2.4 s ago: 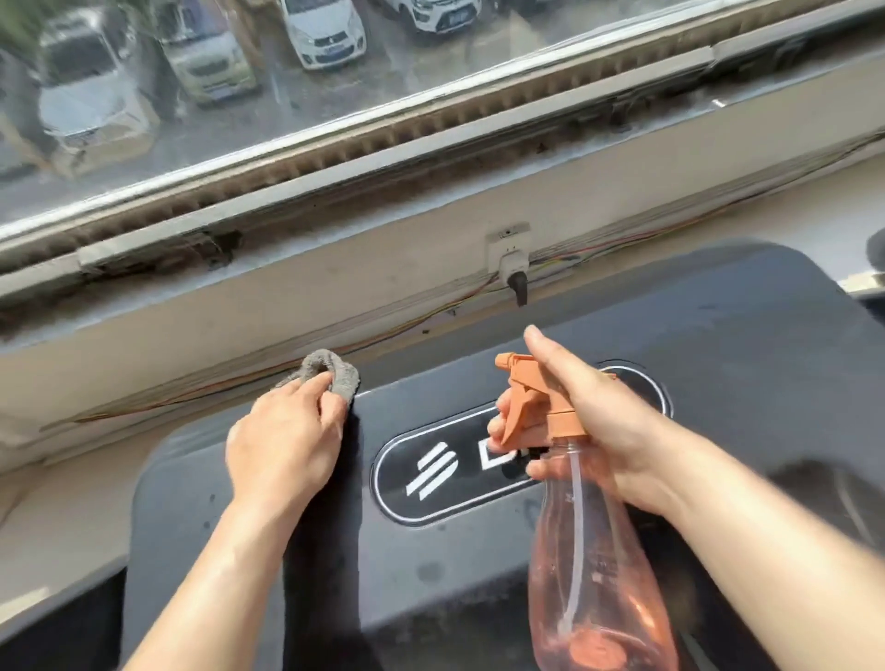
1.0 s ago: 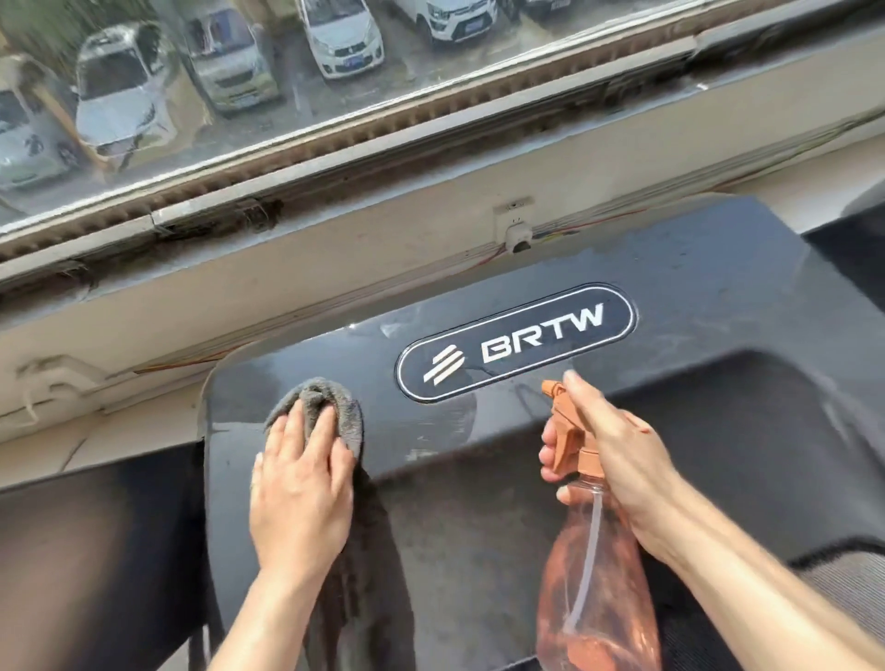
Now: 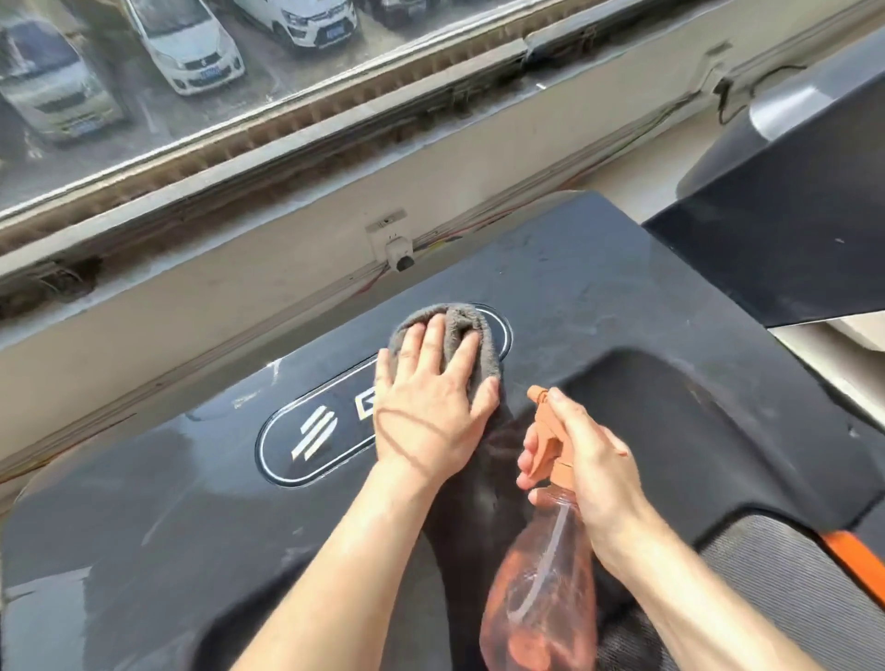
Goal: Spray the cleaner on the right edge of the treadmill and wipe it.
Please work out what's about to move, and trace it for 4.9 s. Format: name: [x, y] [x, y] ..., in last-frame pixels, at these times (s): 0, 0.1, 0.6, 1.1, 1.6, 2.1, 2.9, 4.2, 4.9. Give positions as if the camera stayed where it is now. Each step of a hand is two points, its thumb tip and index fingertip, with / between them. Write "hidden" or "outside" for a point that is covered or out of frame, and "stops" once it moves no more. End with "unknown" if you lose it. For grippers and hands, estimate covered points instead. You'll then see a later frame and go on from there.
gray cleaning cloth: [447, 340] [503, 331] [260, 454] [538, 279] [654, 313] [789, 361] [881, 482] outside outside
orange translucent spray bottle: [548, 546] [571, 537] [454, 557] [601, 501] [702, 528] outside outside outside outside
left hand: [488, 374]/[467, 330] [542, 371]/[530, 326] [327, 476]/[269, 428] [578, 316]/[561, 275] [677, 353]/[669, 316] [824, 420]/[812, 371] outside/[879, 470] outside outside
right hand: [539, 387]/[516, 425] [570, 370]/[538, 410] [436, 391]/[406, 446] [630, 337]/[583, 365] [758, 379]/[703, 397] outside/[826, 513] outside outside outside

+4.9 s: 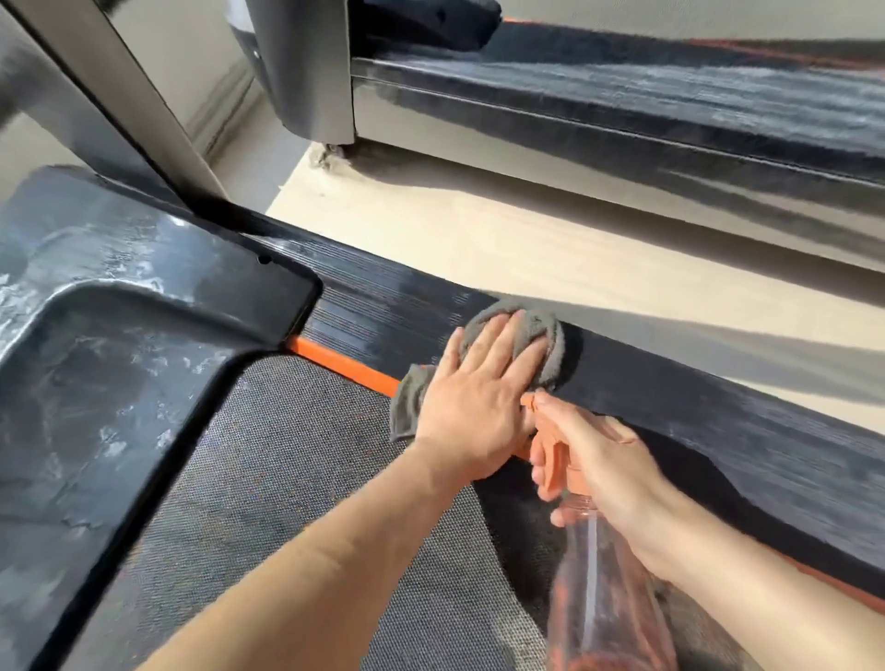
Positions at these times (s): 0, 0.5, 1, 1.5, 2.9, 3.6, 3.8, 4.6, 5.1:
gray cleaning cloth: [498, 353] [481, 325] [592, 371] [562, 436] [472, 501] [404, 656] outside outside outside
orange translucent spray bottle: [595, 560] [659, 617] [831, 554] [806, 576] outside outside outside outside outside
left hand: [531, 389]/[530, 338] [518, 359]/[516, 309] [655, 422]/[624, 362] [629, 458]/[563, 415] [486, 535]/[462, 477] [380, 618]/[380, 617] [399, 669]/[397, 661] outside outside/[461, 662]
right hand: [530, 390]/[526, 456] [575, 387]/[566, 451] [683, 356]/[685, 430] [665, 394]/[674, 460] [694, 520]/[704, 590] [598, 532]/[578, 613] [623, 540]/[583, 637] [628, 647]/outside outside

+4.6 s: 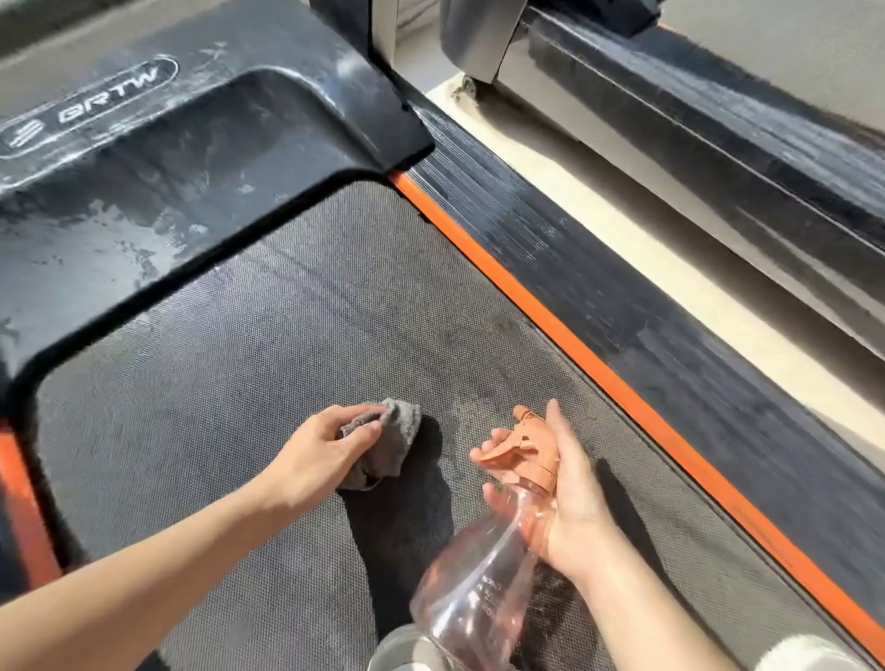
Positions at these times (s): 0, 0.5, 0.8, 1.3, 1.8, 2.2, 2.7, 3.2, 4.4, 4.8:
gray cleaning cloth: [383, 440] [414, 431] [438, 456] [413, 429] [423, 445] [444, 447] [488, 473] [376, 307] [495, 365] [443, 348]
orange translucent spray bottle: [494, 546] [500, 574] [519, 578] [523, 566] [523, 566] [546, 597] [561, 600] [567, 564] [534, 513] [561, 534]
left hand: [379, 423]/[399, 413] [419, 476]/[415, 413] [441, 511]/[446, 438] [405, 478]/[416, 417] [429, 439]/[419, 451] [450, 507]/[469, 457] [490, 540]/[508, 521] [401, 348]/[400, 309] [490, 418]/[497, 391] [454, 405]/[457, 360]
right hand: [543, 399]/[496, 432] [516, 406]/[476, 452] [519, 409]/[484, 462] [510, 403]/[475, 460] [508, 416]/[485, 463] [531, 449]/[507, 492] [566, 446]/[535, 485] [584, 422]/[545, 452] [549, 390]/[529, 423] [563, 405]/[543, 439]

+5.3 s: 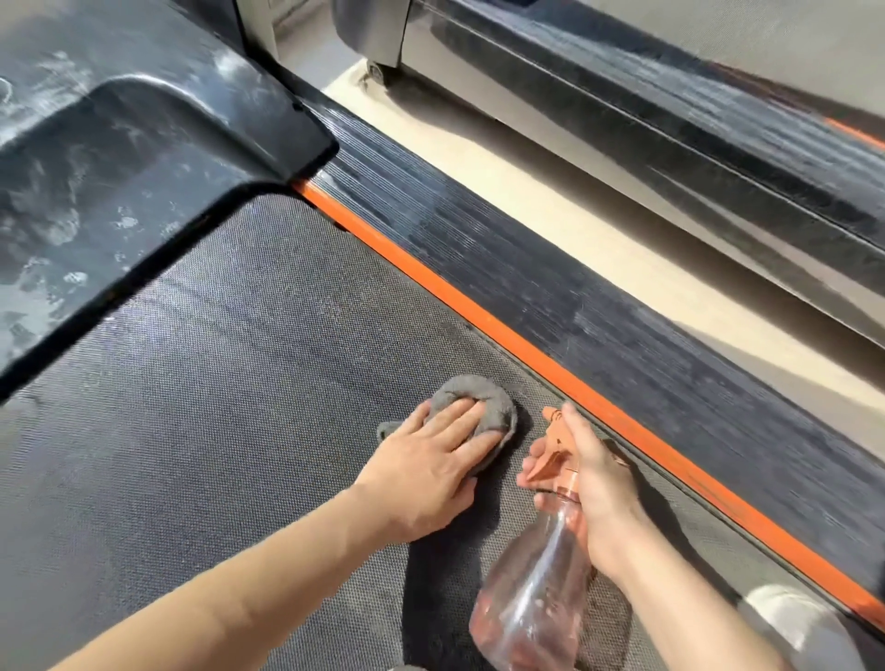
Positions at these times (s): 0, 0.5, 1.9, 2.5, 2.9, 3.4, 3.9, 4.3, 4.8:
gray cleaning cloth: [470, 412] [398, 338] [313, 433] [191, 454] [38, 571] [243, 394] [74, 454] [348, 357] [292, 284]
orange translucent spray bottle: [541, 551] [543, 551] [396, 528] [312, 521] [259, 537] [331, 490] [344, 492] [406, 443] [458, 461]
left hand: [471, 480]/[489, 428] [431, 380]/[425, 331] [339, 474]/[331, 426] [215, 467]/[187, 430] [56, 579]/[11, 555] [286, 418]/[269, 379] [121, 448]/[67, 438] [379, 397]/[385, 365] [324, 307]/[311, 265]
right hand: [552, 402]/[524, 442] [558, 396]/[527, 445] [359, 370]/[348, 430] [259, 376]/[263, 438] [198, 397]/[200, 455] [296, 347]/[283, 405] [303, 348]/[297, 410] [375, 303]/[358, 352] [468, 319]/[442, 370]

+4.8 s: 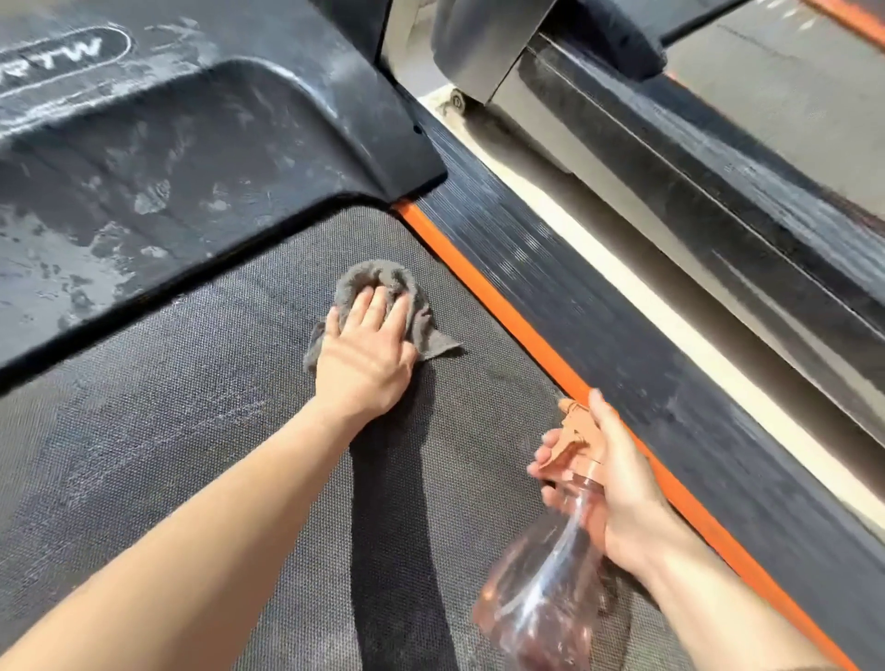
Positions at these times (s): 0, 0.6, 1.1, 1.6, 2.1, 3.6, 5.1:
gray cleaning cloth: [382, 307] [409, 425] [245, 490] [128, 536] [142, 562] [441, 389] [498, 629]
orange translucent spray bottle: [555, 546] [603, 631] [476, 656] [421, 626] [423, 635] [521, 540] [664, 618]
left hand: [411, 338]/[404, 291] [418, 457]/[401, 407] [293, 512]/[254, 460] [157, 570]/[120, 529] [77, 575]/[44, 560] [477, 435]/[477, 382] [550, 666]/[467, 595]
right hand: [583, 391]/[544, 439] [579, 473]/[545, 516] [432, 482]/[409, 528] [365, 465]/[346, 516] [352, 460]/[329, 525] [525, 380]/[493, 429] [534, 506]/[553, 546]

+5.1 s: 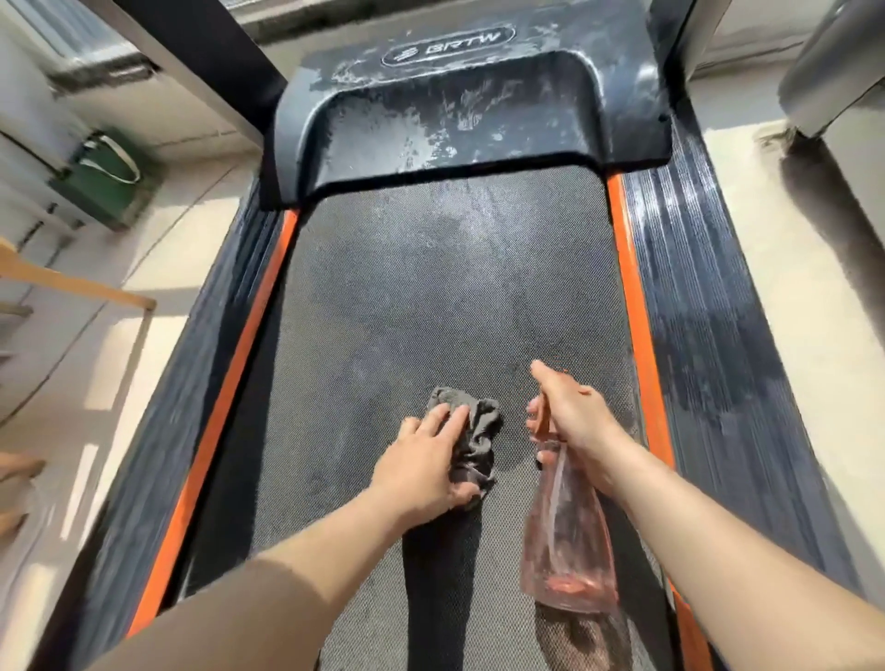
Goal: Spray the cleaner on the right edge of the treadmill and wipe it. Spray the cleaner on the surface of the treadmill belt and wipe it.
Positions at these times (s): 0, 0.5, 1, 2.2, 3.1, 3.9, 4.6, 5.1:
gray cleaning cloth: [465, 436] [445, 443] [516, 424] [574, 330] [583, 458] [753, 454] [728, 495] [683, 445]
orange translucent spray bottle: [566, 505] [559, 568] [538, 551] [575, 552] [626, 584] [640, 604] outside outside
left hand: [476, 484]/[464, 405] [406, 407]/[417, 387] [537, 480]/[545, 440] [582, 373]/[602, 331] [560, 473]/[604, 458] [741, 497]/[793, 466] [691, 531]/[761, 511] [651, 483]/[709, 440]
right hand: [530, 357]/[525, 393] [550, 406]/[529, 436] [590, 414]/[556, 442] [623, 418]/[606, 434] [730, 452]/[693, 482] [775, 489]/[716, 504] [818, 548]/[736, 557] [774, 538]/[694, 549]

